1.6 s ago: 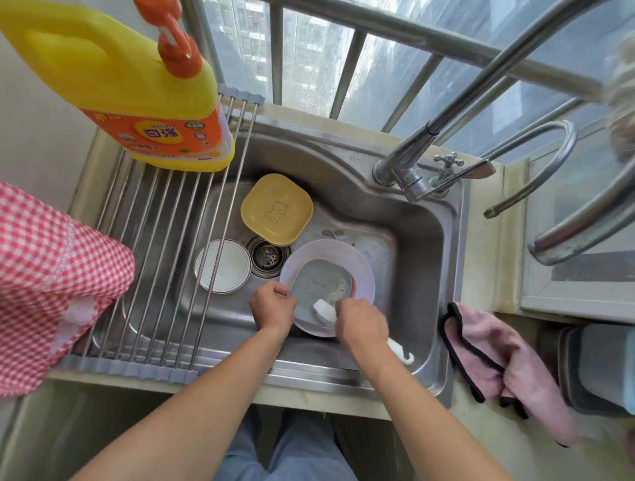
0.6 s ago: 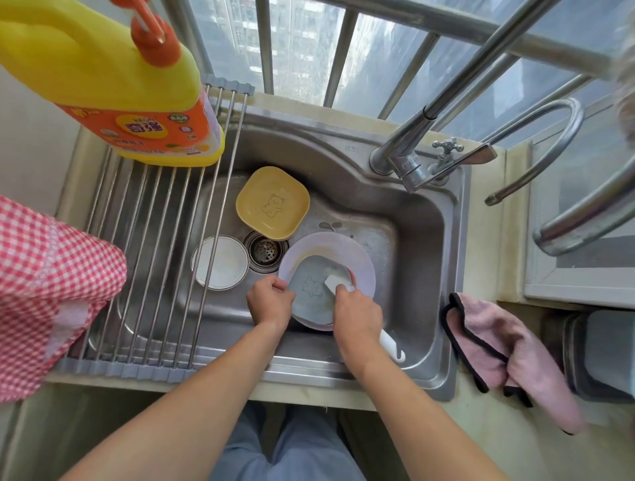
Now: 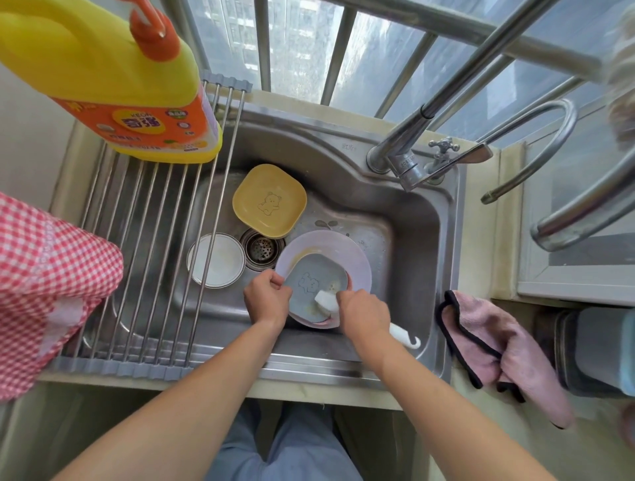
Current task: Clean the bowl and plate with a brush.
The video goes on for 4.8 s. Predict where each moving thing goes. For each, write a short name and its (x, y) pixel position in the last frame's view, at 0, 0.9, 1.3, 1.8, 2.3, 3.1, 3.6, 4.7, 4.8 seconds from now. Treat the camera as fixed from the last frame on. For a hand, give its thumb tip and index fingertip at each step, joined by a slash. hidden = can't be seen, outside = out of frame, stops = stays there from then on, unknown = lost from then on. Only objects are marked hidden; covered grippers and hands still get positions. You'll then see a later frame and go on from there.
white dish brush: (329, 303) (337, 282) (316, 307) (345, 292) (353, 285) (342, 266) (319, 260) (333, 285) (332, 266)
gray square dish: (316, 288) (316, 286) (319, 293) (321, 290) (318, 308) (299, 287) (299, 284) (316, 287) (315, 287)
left hand: (286, 291)/(284, 287) (289, 293)/(288, 288) (287, 296)/(290, 288) (298, 313)/(306, 311) (284, 327)/(295, 325) (272, 288)/(283, 287) (284, 284)/(298, 279) (315, 304)/(322, 275) (311, 308)/(323, 278)
right hand: (355, 305)/(345, 295) (360, 300)/(348, 285) (339, 313)/(331, 315) (372, 302)/(361, 295) (378, 296)/(367, 291) (357, 280)/(350, 281) (337, 278)/(332, 281) (346, 313)/(340, 309) (341, 291)/(343, 293)

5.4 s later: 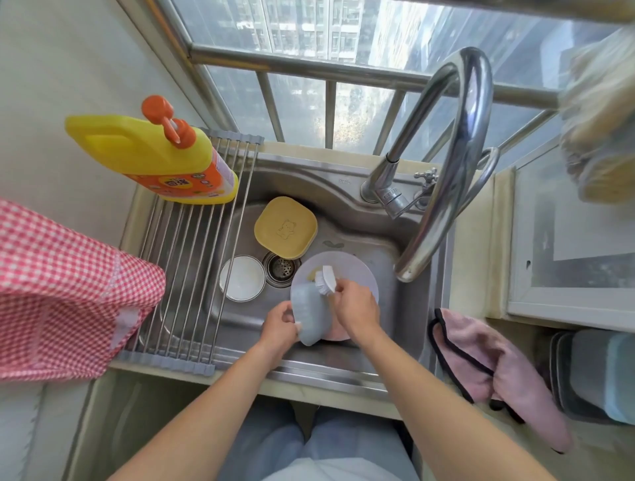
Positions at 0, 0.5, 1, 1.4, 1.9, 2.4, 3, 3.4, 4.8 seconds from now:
white dish brush: (327, 281) (327, 277) (310, 281) (303, 286) (331, 302) (339, 291) (317, 290) (314, 294) (329, 290)
gray square dish: (310, 312) (312, 313) (312, 314) (309, 319) (309, 312) (305, 293) (304, 288) (304, 288) (300, 309)
left hand: (297, 330)/(304, 312) (287, 325)/(300, 311) (285, 326)/(298, 313) (288, 325)/(296, 313) (290, 323)/(294, 309) (290, 306)/(293, 290) (288, 305)/(289, 293) (286, 303)/(290, 291) (284, 303)/(285, 297)
right hand: (339, 294)/(333, 292) (336, 279)/(338, 283) (336, 288)/(335, 290) (324, 297)/(321, 294) (350, 316)/(343, 311) (352, 309)/(348, 303) (335, 316)/(334, 311) (332, 318)/(334, 316) (340, 305)/(338, 302)

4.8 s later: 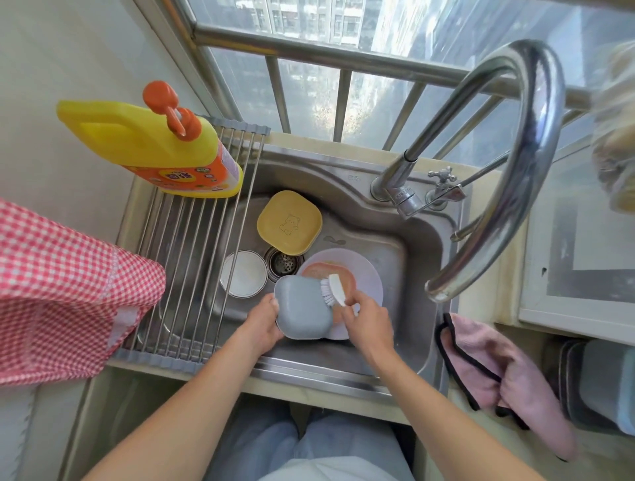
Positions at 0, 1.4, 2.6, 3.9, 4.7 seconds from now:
white dish brush: (334, 291) (332, 277) (329, 272) (342, 284) (345, 292)
gray square dish: (303, 307) (287, 286) (292, 283) (290, 223) (290, 223)
pink square dish: (327, 282) (327, 282) (327, 282) (323, 287) (321, 296)
left hand: (288, 301)/(289, 295) (271, 284)/(276, 280) (280, 285)/(283, 288) (299, 310)/(301, 306) (299, 310)/(299, 304)
right hand: (346, 306)/(344, 302) (349, 292)/(346, 294) (348, 287)/(344, 287) (360, 304)/(355, 289) (366, 314)/(356, 300)

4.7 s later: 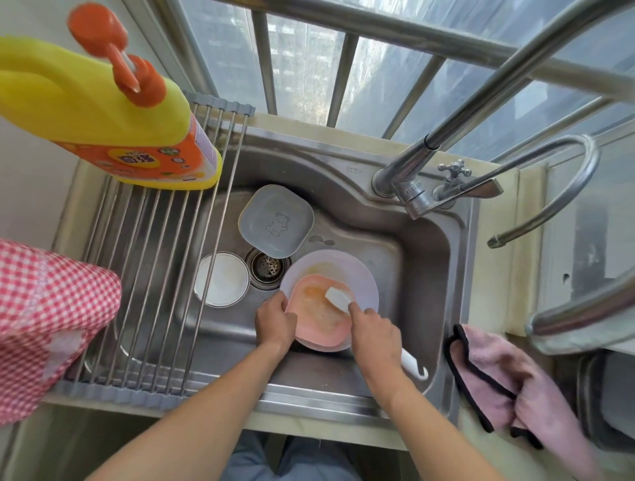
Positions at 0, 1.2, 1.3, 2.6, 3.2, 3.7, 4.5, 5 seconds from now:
white dish brush: (339, 300) (339, 316) (334, 314) (324, 300) (316, 306) (328, 289) (323, 312) (320, 322)
pink square dish: (319, 310) (319, 331) (318, 328) (312, 314) (320, 302) (315, 303) (311, 297) (318, 298)
left hand: (286, 320)/(287, 313) (299, 303)/(289, 299) (302, 299)/(290, 296) (272, 312)/(277, 308) (285, 310)/(287, 309) (280, 308)/(284, 306) (278, 307)/(281, 302) (285, 301)/(285, 297)
right hand: (364, 324)/(352, 308) (367, 320)/(357, 315) (361, 323)/(351, 317) (351, 317)/(340, 301) (339, 314)/(332, 305) (354, 307)/(341, 291) (353, 318)/(339, 309) (348, 323)/(336, 313)

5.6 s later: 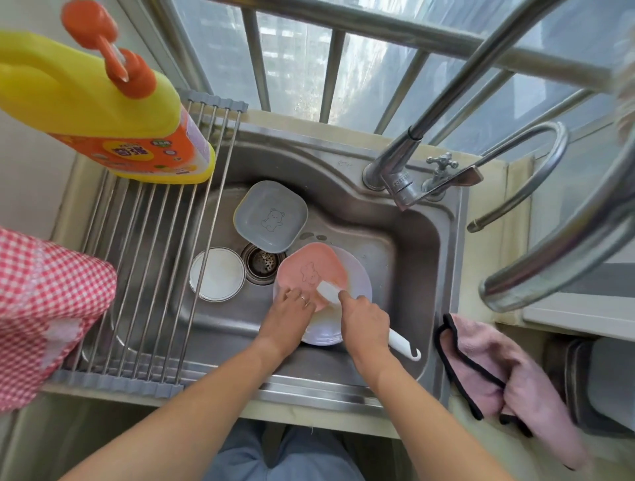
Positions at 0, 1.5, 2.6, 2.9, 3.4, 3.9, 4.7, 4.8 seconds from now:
white dish brush: (330, 293) (324, 282) (311, 292) (324, 291) (322, 290) (314, 287) (346, 280) (327, 280)
pink square dish: (312, 277) (298, 319) (305, 320) (301, 310) (295, 319) (292, 322) (302, 312) (296, 316)
left hand: (292, 326)/(302, 315) (287, 306)/(288, 302) (292, 312)/(298, 299) (282, 313)/(289, 301) (271, 316)/(285, 304) (277, 311)/(291, 300) (292, 301)/(299, 289) (291, 302)/(297, 290)
right hand: (359, 307)/(346, 294) (343, 297)/(341, 298) (334, 317)/(334, 317) (330, 309)/(331, 314) (335, 321)/(332, 309) (349, 315)/(334, 308) (367, 306)/(355, 299) (356, 311)/(343, 305)

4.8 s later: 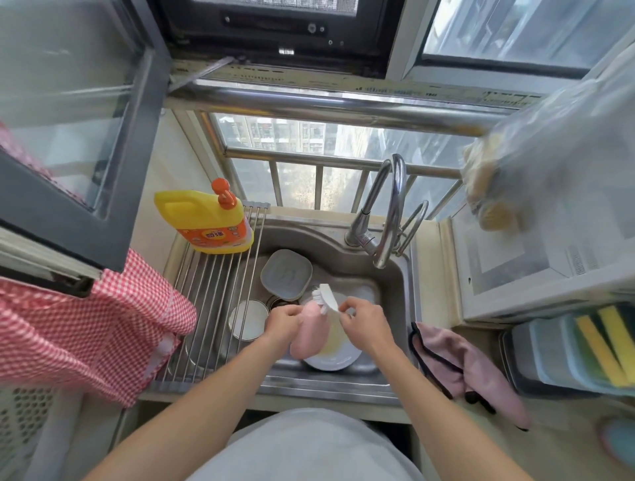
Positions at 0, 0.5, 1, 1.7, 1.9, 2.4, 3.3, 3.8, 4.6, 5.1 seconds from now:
white dish brush: (326, 298) (338, 302) (319, 310) (324, 301) (327, 310) (341, 304) (347, 301) (325, 314) (334, 298) (336, 315)
pink square dish: (310, 329) (312, 328) (313, 321) (322, 323) (317, 321) (321, 312) (308, 307) (314, 327) (308, 325) (300, 310)
left hand: (306, 319)/(309, 312) (303, 319)/(312, 312) (301, 313)/(307, 306) (319, 316)/(322, 309) (313, 316)/(317, 307) (302, 316)/(308, 308) (287, 324)/(289, 311) (290, 319)/(299, 315) (288, 313)/(296, 319) (278, 311)/(285, 305)
right hand: (346, 314)/(338, 313) (353, 317)/(346, 313) (338, 329)/(332, 326) (343, 324)/(339, 322) (345, 331)/(340, 331) (354, 323)/(351, 322) (360, 325)/(355, 317) (347, 334)/(343, 329) (353, 313)/(347, 311) (352, 337)/(345, 333)

